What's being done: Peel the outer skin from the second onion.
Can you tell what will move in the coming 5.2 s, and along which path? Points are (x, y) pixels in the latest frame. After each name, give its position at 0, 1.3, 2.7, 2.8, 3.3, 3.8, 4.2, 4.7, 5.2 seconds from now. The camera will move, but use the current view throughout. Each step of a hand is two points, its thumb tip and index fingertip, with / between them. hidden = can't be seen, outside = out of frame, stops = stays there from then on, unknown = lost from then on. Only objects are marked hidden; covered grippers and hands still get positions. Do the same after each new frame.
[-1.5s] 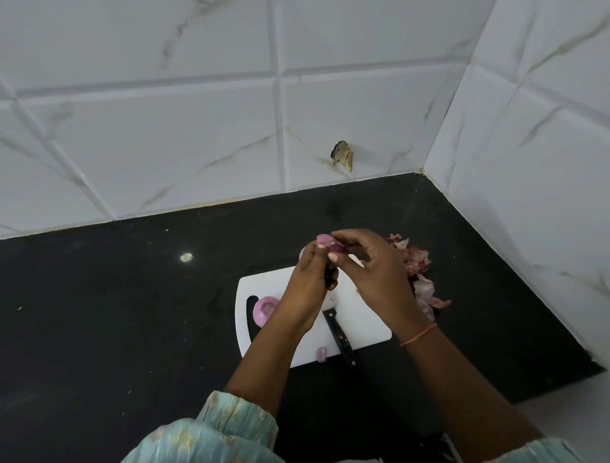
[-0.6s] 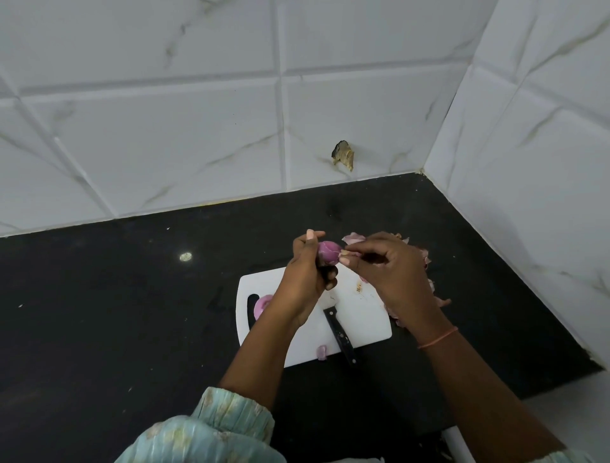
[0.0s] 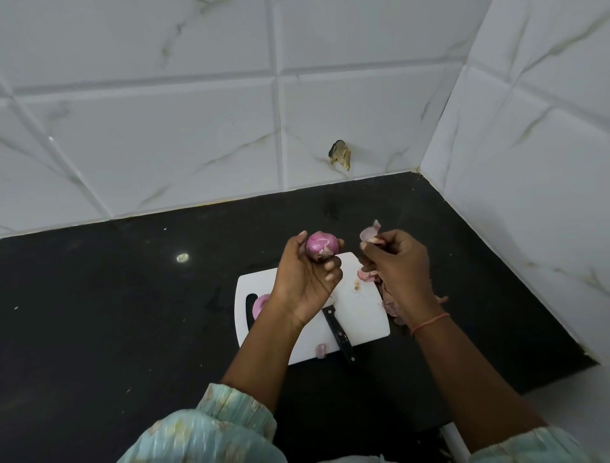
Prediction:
small red onion: (322, 246) (324, 251) (334, 248) (336, 246) (336, 250) (332, 251) (332, 248) (336, 257) (335, 251)
black-handled kitchen knife: (328, 308) (328, 308) (328, 308) (328, 308) (328, 308) (328, 308) (348, 303) stops
left hand: (309, 234)/(337, 241) (319, 243)/(323, 232) (319, 236)/(347, 243) (322, 236)/(343, 244) (324, 246)/(342, 242) (322, 242)/(342, 232) (322, 243)/(342, 229) (333, 246)/(347, 241) (310, 221)/(343, 228)
right hand: (367, 243)/(370, 244) (338, 250)/(340, 238) (394, 245)/(388, 247) (393, 246)/(387, 248) (361, 238)/(359, 233) (324, 330)/(340, 306) (348, 310)/(355, 306) (362, 250)/(363, 239) (342, 251)/(345, 232)

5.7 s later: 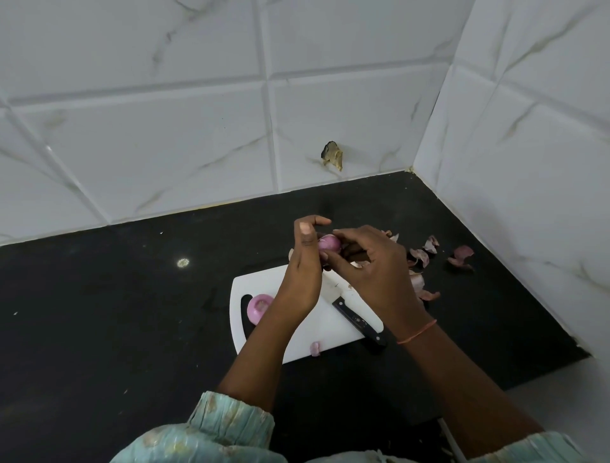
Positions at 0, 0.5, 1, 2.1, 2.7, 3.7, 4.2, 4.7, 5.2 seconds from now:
left hand: (311, 227)/(330, 220) (320, 231)/(327, 220) (322, 232)/(320, 221) (331, 239)/(328, 222) (307, 230)/(325, 239) (317, 231)/(340, 237) (311, 237)/(344, 248) (306, 232)/(339, 257) (317, 237)/(339, 235)
right hand: (327, 250)/(334, 232) (336, 255)/(348, 245) (330, 257)/(335, 237) (354, 242)/(356, 241) (374, 256)/(371, 249) (339, 252)/(348, 236) (350, 247)/(351, 239) (373, 244)/(367, 237) (351, 255)/(359, 240)

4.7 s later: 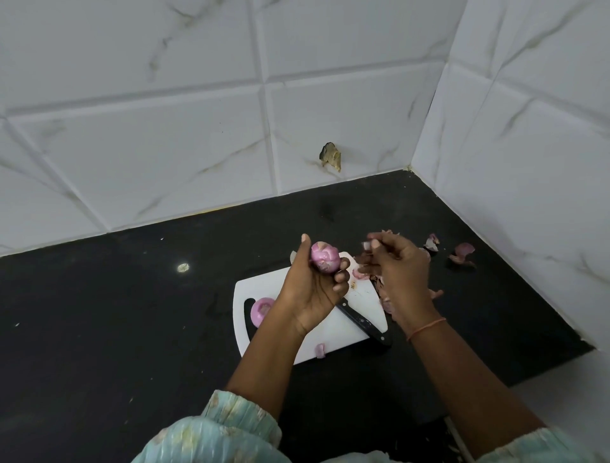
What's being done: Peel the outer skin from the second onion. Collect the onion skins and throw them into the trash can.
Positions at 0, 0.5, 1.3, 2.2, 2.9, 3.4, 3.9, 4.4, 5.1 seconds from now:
small red onion: (325, 257) (332, 257) (335, 252) (328, 249) (312, 275) (314, 303) (303, 307) (314, 305) (309, 307)
black-handled kitchen knife: (343, 305) (343, 305) (343, 305) (343, 305) (343, 306) (367, 321) (343, 375) (391, 329) (370, 305)
left hand: (308, 235)/(342, 259) (320, 239)/(341, 237) (326, 237)/(345, 244) (311, 241)/(335, 232) (303, 265)/(316, 269) (306, 296)/(314, 294) (287, 303)/(301, 303) (309, 301)/(312, 304) (295, 299)/(321, 307)
right hand: (375, 244)/(369, 237) (354, 256)/(361, 241) (345, 249)/(348, 233) (375, 241)/(383, 238) (352, 322)/(350, 300) (371, 329)/(370, 349) (346, 391)/(355, 408) (388, 341)/(396, 350) (375, 314)/(379, 320)

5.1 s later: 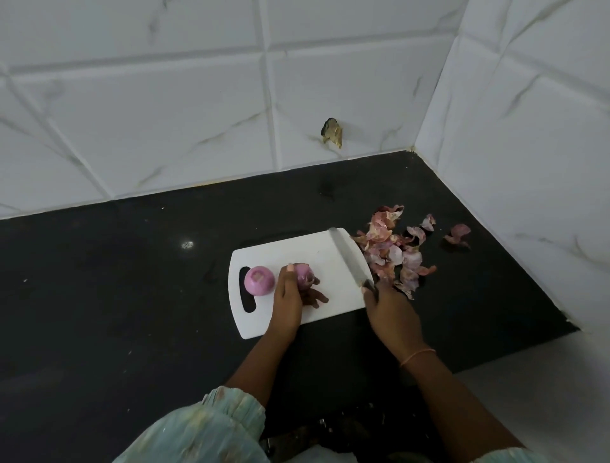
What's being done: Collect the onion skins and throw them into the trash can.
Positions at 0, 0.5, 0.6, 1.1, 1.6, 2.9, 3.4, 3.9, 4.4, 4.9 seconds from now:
small red onion: (302, 276) (317, 259) (317, 258) (332, 258) (329, 264) (333, 266) (320, 267) (319, 267) (325, 262) (325, 267)
black-handled kitchen knife: (358, 273) (342, 248) (333, 253) (352, 251) (379, 235) (342, 262) (350, 264) (360, 254) (355, 258) (346, 261)
left hand: (288, 266)/(313, 277) (305, 248)/(327, 252) (305, 245)/(330, 250) (338, 262)/(332, 249) (338, 273)/(326, 255) (340, 276)/(329, 258) (331, 272)/(315, 253) (329, 275)/(316, 257) (332, 272)/(317, 250) (340, 272)/(323, 258)
right hand: (365, 285)/(370, 292) (350, 263)/(352, 294) (343, 265)/(345, 297) (357, 271)/(357, 288) (383, 267)/(392, 265) (348, 285)/(357, 286) (355, 285)/(364, 288) (370, 275)/(375, 278) (361, 282)/(367, 287) (350, 279)/(349, 291)

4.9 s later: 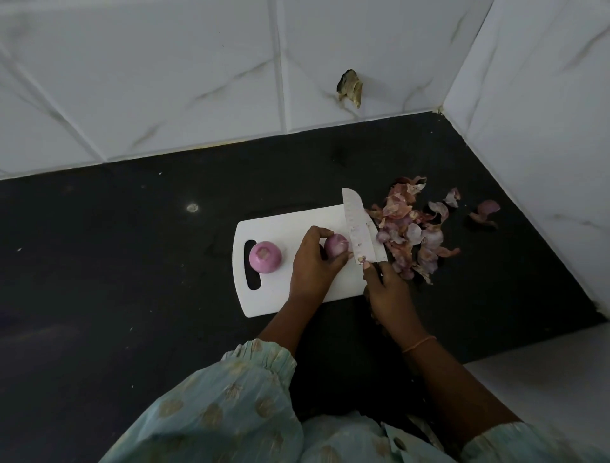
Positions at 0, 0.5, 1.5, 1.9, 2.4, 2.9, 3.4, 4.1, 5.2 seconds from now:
black-handled kitchen knife: (362, 244) (369, 243) (358, 241) (351, 238) (346, 227) (346, 229) (340, 234) (341, 226) (442, 194)
left hand: (352, 253)/(335, 237) (345, 253)/(337, 241) (348, 259)/(340, 233) (344, 253)/(336, 237) (346, 254)/(323, 243) (345, 251)/(324, 242) (345, 253)/(322, 244) (347, 251)/(332, 234) (345, 251)/(329, 230)
right hand: (363, 261)/(362, 274) (371, 256)/(372, 277) (365, 253)/(369, 277) (336, 246)/(356, 270) (348, 239)/(364, 253) (339, 236)/(357, 254) (332, 243)/(355, 259) (337, 226)/(348, 255) (438, 214)/(440, 215)

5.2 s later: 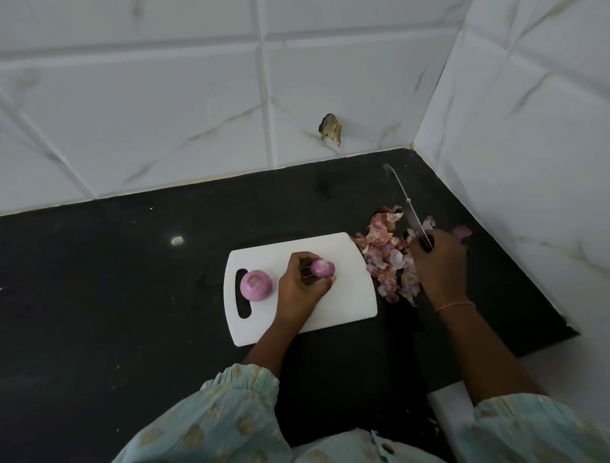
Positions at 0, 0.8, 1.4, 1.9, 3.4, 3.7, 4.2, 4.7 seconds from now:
small red onion: (322, 268) (315, 265) (267, 255) (270, 258) (271, 260) (271, 260) (271, 260) hidden
black-handled kitchen knife: (417, 221) (409, 226) (330, 266) (325, 263) (336, 277) (336, 277) (336, 277) hidden
bunch of onion skins: (392, 256) (392, 256) (392, 256) (392, 256) (412, 257) (441, 254) (583, 394) outside
left hand: (333, 277)/(317, 258) (327, 276)/(319, 252) (277, 264)/(270, 247) (281, 266)/(274, 248) (388, 255)/(397, 252) (424, 249)/(422, 242) (544, 377)/(542, 369) outside
right hand: (415, 239)/(417, 240) (399, 250)/(401, 248) (339, 269)/(338, 270) (305, 294)/(308, 288) (418, 269)/(414, 263) (439, 264)/(438, 247) (555, 377)/(565, 369) outside

